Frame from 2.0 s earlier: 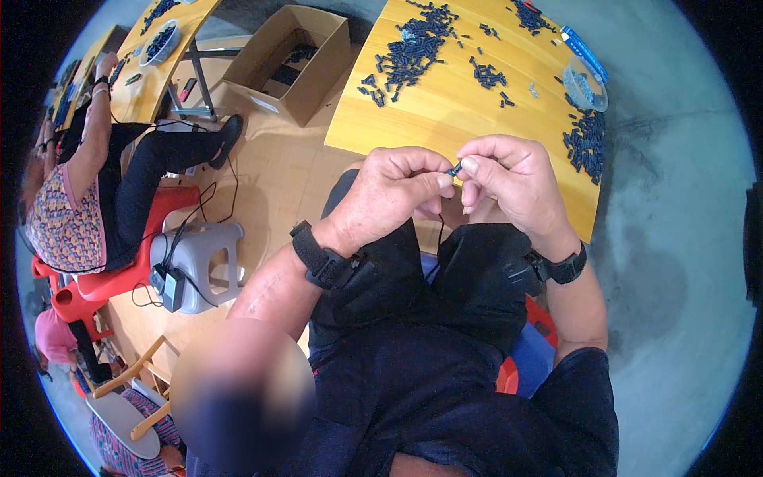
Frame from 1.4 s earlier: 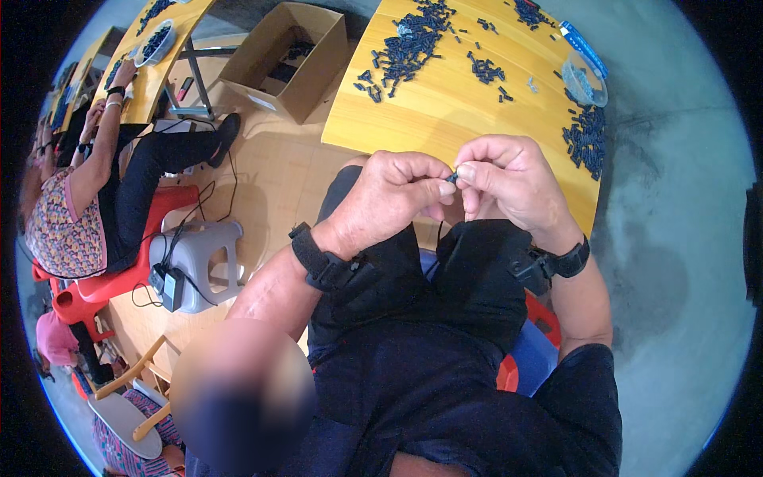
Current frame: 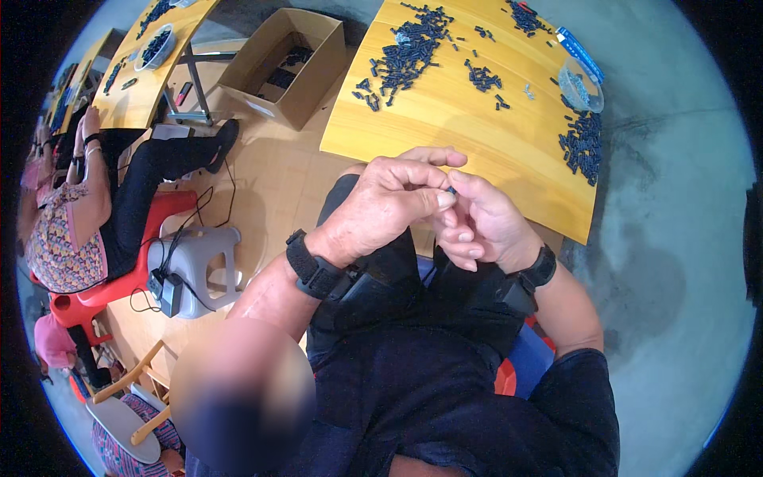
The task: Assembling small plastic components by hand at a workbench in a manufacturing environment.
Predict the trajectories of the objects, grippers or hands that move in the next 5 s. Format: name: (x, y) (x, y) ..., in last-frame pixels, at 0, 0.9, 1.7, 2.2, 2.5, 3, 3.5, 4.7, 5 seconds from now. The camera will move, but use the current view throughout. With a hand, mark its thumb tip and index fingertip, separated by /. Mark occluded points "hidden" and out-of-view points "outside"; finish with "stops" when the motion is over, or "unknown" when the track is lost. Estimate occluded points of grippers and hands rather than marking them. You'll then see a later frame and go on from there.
small black plastic connector housing: (505, 106) (505, 106) (505, 106) (507, 103) (513, 105) (456, 142) (431, 154) (419, 159) (415, 165)
left hand: (451, 198)/(455, 208) (437, 196)/(443, 197) (411, 192)/(408, 181) (406, 190)/(404, 183) (407, 189)/(405, 181) (419, 170)/(425, 146) (425, 175)/(434, 150) (410, 179)/(415, 172) (404, 183)/(409, 178)
right hand: (452, 167)/(457, 217) (466, 157)/(442, 219) (539, 141)/(551, 153) (509, 113)/(510, 105) (511, 112)/(511, 109) (466, 149)/(453, 147) (449, 159)/(433, 162) (545, 100)/(542, 102) (543, 96)/(540, 99)

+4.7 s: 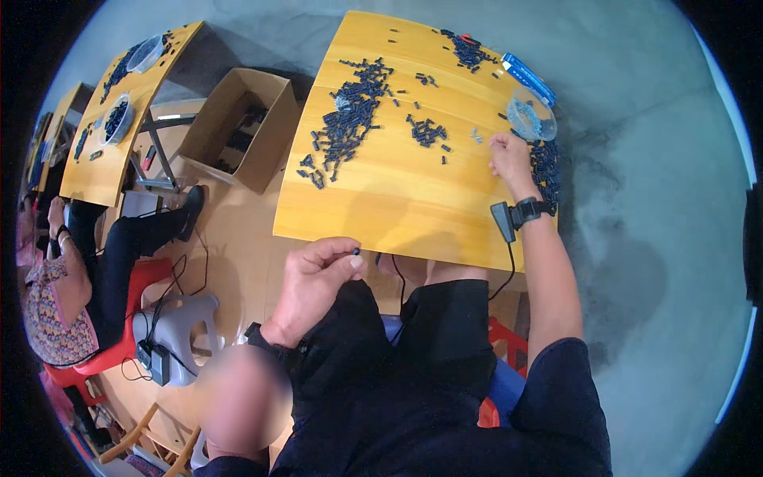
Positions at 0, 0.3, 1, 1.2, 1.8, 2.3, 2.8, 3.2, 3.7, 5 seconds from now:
small black plastic connector housing: (356, 252) (356, 254) (352, 254) (352, 254) (363, 263) (368, 272) (378, 281) (375, 286) stops
tiny translucent insert: hidden hidden hidden (475, 132) (486, 149) (417, 222) (404, 244) (391, 258) (391, 264) hidden
left hand: (357, 260)/(362, 252) (353, 263)/(357, 256) (352, 269)/(353, 259) (348, 264)/(354, 257) (363, 266)/(368, 259) (373, 261)/(380, 253) (382, 270)/(390, 262) (384, 275)/(393, 267) stops
right hand: (493, 139)/(490, 140) (491, 134)/(489, 137) (481, 139)/(481, 140) (479, 136)/(480, 137) (488, 153)/(487, 151) (432, 221)/(423, 217) (413, 242)/(404, 238) (400, 254)/(390, 253) (400, 260)/(393, 261) (395, 278)/(389, 268)

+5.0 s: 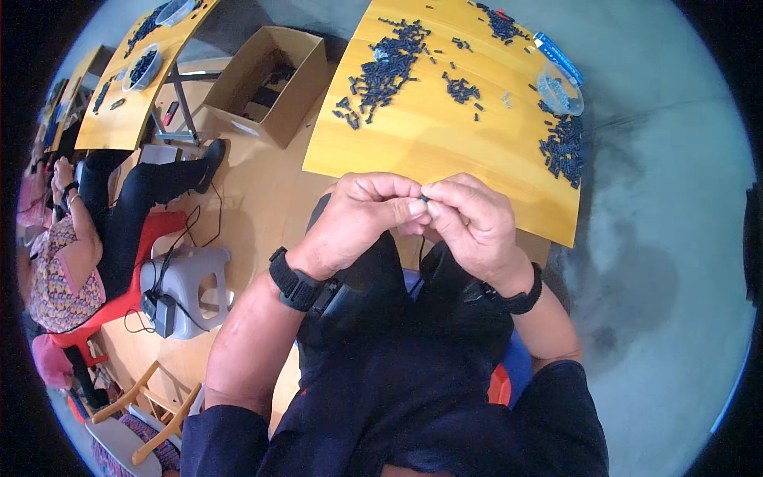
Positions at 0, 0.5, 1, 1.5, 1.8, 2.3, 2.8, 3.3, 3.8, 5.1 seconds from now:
small black plastic connector housing: (423, 198) (425, 200) (417, 192) (415, 191) (415, 184) (419, 190) (422, 192) (422, 195) stops
small black plastic plug: (477, 117) (477, 117) (477, 117) (477, 115) (468, 128) (434, 178) (421, 191) (419, 194) hidden hidden
left hand: (421, 203)/(429, 203) (422, 206)/(430, 204) (413, 198)/(420, 197) (412, 197)/(417, 197) (411, 192)/(417, 192) (413, 198)/(420, 194) (417, 200)/(423, 192) (419, 201)/(423, 195) (421, 205)/(427, 201) (422, 205)/(431, 196)
right hand: (433, 206)/(429, 193) (441, 207)/(431, 196) (478, 126)/(485, 123) (478, 118)/(481, 116) (469, 134)/(463, 135) (453, 170)/(443, 171) (442, 179)/(430, 181) (437, 184)/(425, 188) (437, 190)/(427, 196) (436, 168)/(419, 215)

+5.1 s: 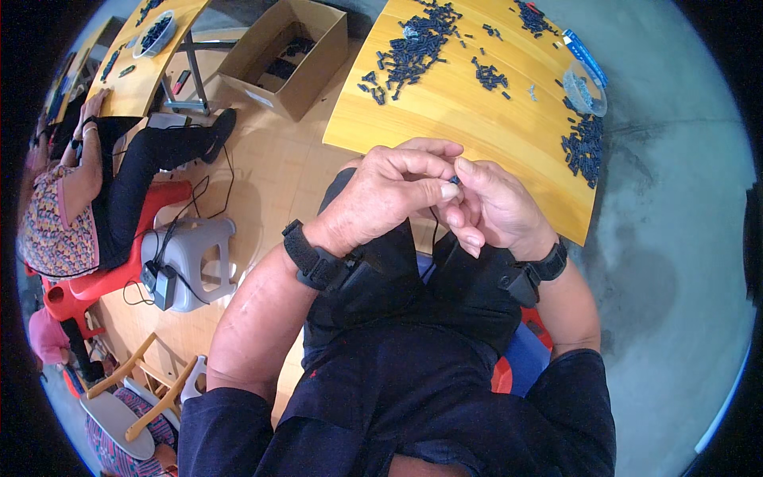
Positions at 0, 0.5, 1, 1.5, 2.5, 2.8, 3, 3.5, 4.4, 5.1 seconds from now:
small black plastic connector housing: (454, 181) (455, 190) (449, 190) (454, 182) (447, 176) (438, 173) (444, 174) (450, 177) (442, 173) (442, 173)
left hand: (452, 188)/(461, 179) (454, 198)/(468, 190) (447, 198)/(451, 204) (450, 186)/(454, 190) (442, 184)/(455, 181) (439, 178)/(451, 173) (443, 183)/(451, 178) (450, 188)/(460, 183) (442, 183)/(448, 181) (442, 179)/(446, 182)
right hand: (469, 151)/(447, 198) (455, 162)/(461, 218) (450, 163)/(444, 208) (467, 154)/(456, 213) (458, 150)/(445, 204) (448, 158)/(446, 166) (453, 160)/(444, 164) (465, 158)/(452, 166) (452, 153)/(445, 168) (453, 155)/(446, 168)

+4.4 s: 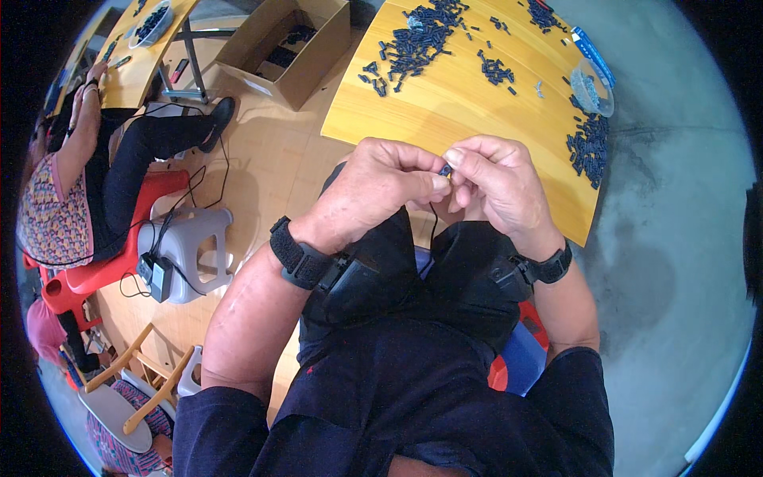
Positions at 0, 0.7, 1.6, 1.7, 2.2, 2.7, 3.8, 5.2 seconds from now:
small black plastic connector housing: (445, 172) (445, 172) (451, 173) (456, 177) (458, 189) (442, 195) (460, 173) hidden
left hand: (444, 183)/(450, 180) (444, 178)/(448, 180) (446, 182)/(454, 175) (453, 187)/(462, 180) (457, 199)/(467, 196) (445, 200)/(459, 196) (439, 200)/(457, 164) (400, 177)/(403, 171)
right hand: (456, 151)/(448, 167) (457, 154)/(448, 166) (484, 140)/(460, 174) (478, 145)/(449, 199) (467, 156)/(456, 221) (444, 165)/(441, 215) (478, 142)/(458, 190) (514, 100)/(515, 100)

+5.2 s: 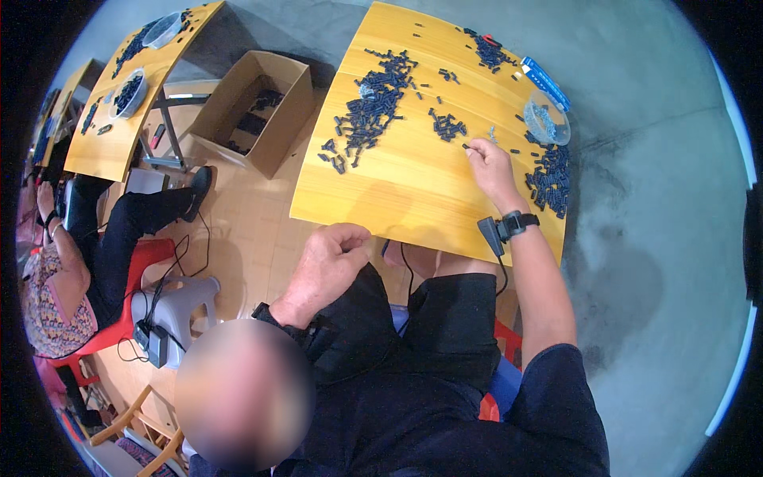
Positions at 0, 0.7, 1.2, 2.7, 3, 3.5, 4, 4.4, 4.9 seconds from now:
small black plastic connector housing: (466, 147) (393, 234) (364, 223) (371, 241) (366, 238) (367, 243) stops
left hand: (363, 250)/(366, 243) (382, 244)/(389, 221) (361, 233)/(369, 228) (357, 251)/(364, 246) (358, 250)/(369, 247) (358, 254)/(366, 249) (358, 258)/(361, 255) (362, 257)/(367, 253) (363, 255)/(371, 248)
right hand: (467, 150)/(468, 149) (406, 227)/(392, 234) (427, 185)/(420, 186) (523, 166)/(521, 157) (507, 161)/(505, 158) (503, 135)/(500, 140) (487, 135)/(490, 142) (493, 144)/(491, 145) (472, 134)/(468, 129)

